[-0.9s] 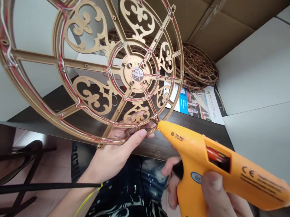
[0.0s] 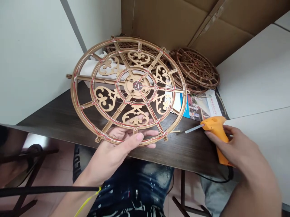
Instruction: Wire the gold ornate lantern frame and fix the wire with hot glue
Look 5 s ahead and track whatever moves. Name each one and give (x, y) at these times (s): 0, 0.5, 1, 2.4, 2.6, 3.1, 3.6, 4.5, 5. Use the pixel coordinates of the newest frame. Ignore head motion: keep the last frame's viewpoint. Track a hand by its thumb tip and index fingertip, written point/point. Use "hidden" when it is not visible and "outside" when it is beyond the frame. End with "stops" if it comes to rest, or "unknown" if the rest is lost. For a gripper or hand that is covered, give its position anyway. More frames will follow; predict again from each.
gold ornate round lantern frame: (137, 86) (138, 83) (139, 85) (152, 96) (151, 97) (145, 99) (142, 99) (147, 98) (135, 85)
left hand: (145, 133)/(153, 125) (145, 136)/(155, 130) (146, 136)/(156, 129) (152, 142)/(160, 134) (152, 143)/(161, 132) (152, 141)/(159, 138) (152, 140)/(157, 138) (148, 137)/(158, 128) unknown

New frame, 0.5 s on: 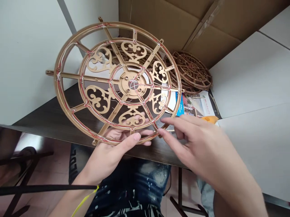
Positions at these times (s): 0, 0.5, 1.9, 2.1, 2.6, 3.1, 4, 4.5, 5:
gold ornate round lantern frame: (133, 84) (134, 86) (147, 97) (146, 98) (141, 99) (138, 99) (142, 98) (131, 86) (119, 73)
thin wooden stick: (168, 129) (168, 129) (168, 129) (168, 129) (168, 129) (168, 129) (168, 129) (168, 129) (163, 133)
left hand: (141, 134)/(150, 128) (142, 134)/(151, 127) (147, 140)/(154, 132) (147, 140)/(156, 130) (147, 139)/(153, 135) (147, 138)/(153, 136) (144, 134)/(153, 126) unknown
right hand: (162, 130)/(162, 127) (165, 126)/(163, 125) (154, 129)/(160, 132) (151, 132)/(160, 131) (143, 140)/(160, 124) (128, 105)/(143, 107) (154, 156)/(154, 132) (205, 130)/(213, 107) (170, 131)/(161, 128)

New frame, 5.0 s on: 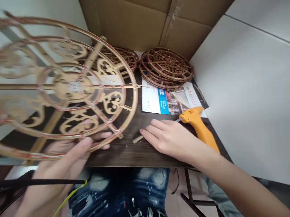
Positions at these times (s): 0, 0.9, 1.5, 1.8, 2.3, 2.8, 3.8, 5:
gold ornate round lantern frame: (73, 86) (100, 94) (98, 93) (99, 93) (98, 96) (101, 93) (100, 94) (98, 94)
thin wooden stick: (141, 137) (144, 128) (145, 122) (148, 140) (146, 147) (143, 148) (127, 141) (137, 152)
left hand: (92, 140)/(99, 133) (103, 144)/(113, 141) (104, 143)/(112, 141) (103, 145)/(110, 143) (104, 142)/(112, 143) (103, 145)/(113, 145) (104, 144)/(113, 144) (100, 144)/(108, 136)
right hand: (151, 133)/(143, 131) (134, 129)/(128, 130) (138, 121)/(131, 126) (135, 143)/(127, 139) (138, 148)/(126, 138) (135, 148)/(127, 145) (118, 143)/(112, 148) (136, 169)/(123, 171)

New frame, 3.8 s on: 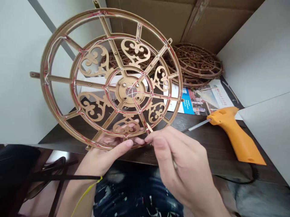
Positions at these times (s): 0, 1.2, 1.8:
thin wooden stick: (156, 138) (169, 149) (148, 147)
left hand: (134, 138)/(142, 139) (130, 138)/(136, 131) (134, 138)/(141, 134)
right hand: (154, 138)/(145, 142) (180, 166)/(162, 166) (157, 155)/(144, 166)

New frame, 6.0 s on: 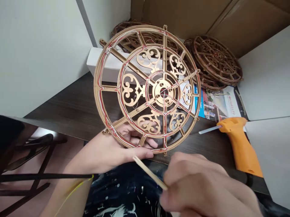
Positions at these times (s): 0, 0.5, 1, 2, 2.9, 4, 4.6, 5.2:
gold ornate round lantern frame: (164, 92) (167, 89) stops
thin wooden stick: hidden (214, 161) (224, 148) (251, 180) (212, 158) hidden (183, 141) (188, 142)
left hand: (154, 153)/(156, 140) (156, 149)/(154, 143) (153, 149)/(153, 142) (151, 145)/(152, 142) (150, 143)/(155, 145) (155, 141)/(160, 143) (154, 140)/(158, 146) (153, 136)/(157, 145)

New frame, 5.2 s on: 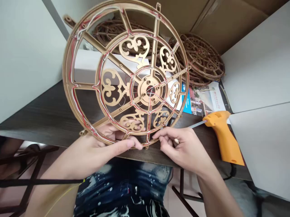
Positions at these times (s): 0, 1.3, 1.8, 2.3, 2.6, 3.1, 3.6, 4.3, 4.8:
gold ornate round lantern frame: (150, 90) hidden hidden (142, 87) (147, 82) (163, 82) (170, 84) (163, 76) (165, 77)
thin wooden stick: (174, 140) hidden hidden (160, 146) (172, 138) (225, 142) (225, 136) (274, 186) (185, 142)

